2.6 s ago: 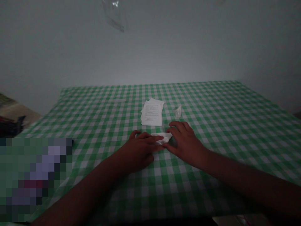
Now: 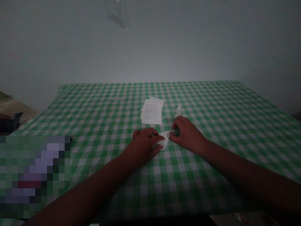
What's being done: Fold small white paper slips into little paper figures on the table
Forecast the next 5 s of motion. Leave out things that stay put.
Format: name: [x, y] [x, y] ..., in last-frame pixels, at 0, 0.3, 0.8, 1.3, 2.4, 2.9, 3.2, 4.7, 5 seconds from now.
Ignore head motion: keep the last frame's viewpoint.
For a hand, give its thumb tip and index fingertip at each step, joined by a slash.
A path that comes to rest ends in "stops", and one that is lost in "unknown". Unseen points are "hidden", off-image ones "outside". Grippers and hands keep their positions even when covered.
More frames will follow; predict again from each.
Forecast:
folded white paper slip: [163, 140] [162, 139] [162, 139] [163, 140] [166, 148] stops
left hand: [160, 148]/[164, 141] [160, 149]/[164, 143] [161, 149]/[164, 143] [161, 151]/[164, 144] [165, 161]/[171, 145] [162, 160]/[171, 146] stops
right hand: [171, 133]/[174, 130] [167, 143]/[170, 137] [170, 136]/[173, 131] [171, 133]/[174, 128] [169, 139]/[171, 142] [173, 144]/[172, 148] [169, 134]/[168, 138] [174, 146]/[174, 149] [169, 138]/[170, 141]

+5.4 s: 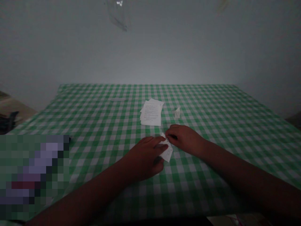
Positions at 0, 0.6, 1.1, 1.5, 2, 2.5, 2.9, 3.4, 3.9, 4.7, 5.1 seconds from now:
folded white paper slip: [166, 148] [165, 148] [165, 148] [164, 146] [162, 147] [163, 145] [160, 146] stops
left hand: [161, 161]/[169, 148] [160, 160]/[169, 147] [160, 161]/[170, 147] [159, 160]/[164, 152] [158, 156]/[165, 148] [153, 152]/[163, 152] [153, 156]/[162, 153] [151, 155]/[159, 152] [152, 154]/[160, 150] [152, 155]/[160, 149] [152, 154]/[160, 147]
right hand: [167, 137]/[167, 140] [169, 142]/[169, 145] [175, 151]/[176, 156] [175, 144]/[170, 147] [177, 148]/[165, 146] [174, 141]/[169, 142] [172, 152]/[163, 151] [171, 151]/[161, 148] [167, 159]/[160, 146] stops

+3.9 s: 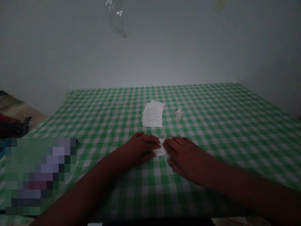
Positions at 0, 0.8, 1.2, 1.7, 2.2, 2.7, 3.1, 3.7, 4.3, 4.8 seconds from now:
left hand: [154, 155]/[162, 151] [154, 155]/[162, 150] [154, 155]/[163, 148] [155, 156]/[165, 147] stops
right hand: [169, 159]/[162, 147] [170, 158]/[163, 149] [169, 158]/[163, 149] [171, 154]/[164, 150] [172, 150]/[165, 150] [174, 152]/[165, 150] [174, 151]/[167, 149] [176, 148]/[165, 146] [177, 148]/[169, 147] [176, 151]/[166, 151]

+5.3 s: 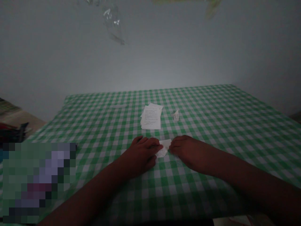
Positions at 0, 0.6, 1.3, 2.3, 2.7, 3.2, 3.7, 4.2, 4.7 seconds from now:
left hand: [154, 157]/[165, 149] [154, 157]/[165, 149] [155, 159]/[162, 150] [148, 154]/[159, 152] [155, 154]/[158, 156] [158, 149]/[159, 150] [159, 149]/[160, 149] [159, 148]/[160, 147] [160, 154]/[160, 149]
right hand: [178, 154]/[169, 155] [176, 151]/[170, 150] [172, 152]/[163, 154] [173, 154]/[162, 154] [176, 157]/[163, 157] [175, 155]/[162, 155] [175, 155]/[163, 158] [174, 158]/[163, 158] [172, 154]/[162, 152]

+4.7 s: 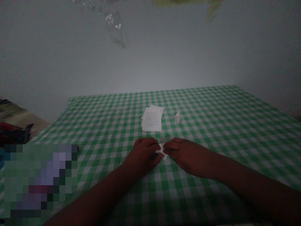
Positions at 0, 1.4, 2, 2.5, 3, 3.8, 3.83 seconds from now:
left hand: [161, 156]/[161, 152] [161, 156]/[161, 152] [159, 157]/[161, 151] [160, 154]/[163, 151] [158, 153]/[162, 149] stops
right hand: [173, 157]/[163, 155] [172, 158]/[162, 154] [171, 158]/[163, 155] [163, 158]/[162, 153] [164, 159]/[163, 154] [168, 150]/[163, 151] [169, 150]/[163, 151]

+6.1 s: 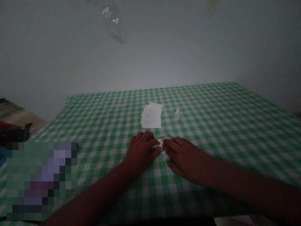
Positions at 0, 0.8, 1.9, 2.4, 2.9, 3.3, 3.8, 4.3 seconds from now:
folded white paper slip: [161, 146] [161, 144] [159, 146] [160, 142] [163, 153] [161, 151] stops
left hand: [160, 149]/[160, 144] [160, 149]/[160, 145] [148, 148]/[159, 144] [158, 152]/[161, 147] [153, 151]/[162, 151] [161, 164]/[163, 150] [155, 156]/[160, 152] [154, 156]/[160, 151]
right hand: [168, 162]/[162, 149] [163, 153]/[161, 149] [163, 154]/[162, 149] [165, 158]/[161, 157] [170, 151]/[163, 152] [168, 159]/[163, 153] [168, 159]/[161, 154] [166, 156]/[161, 154]

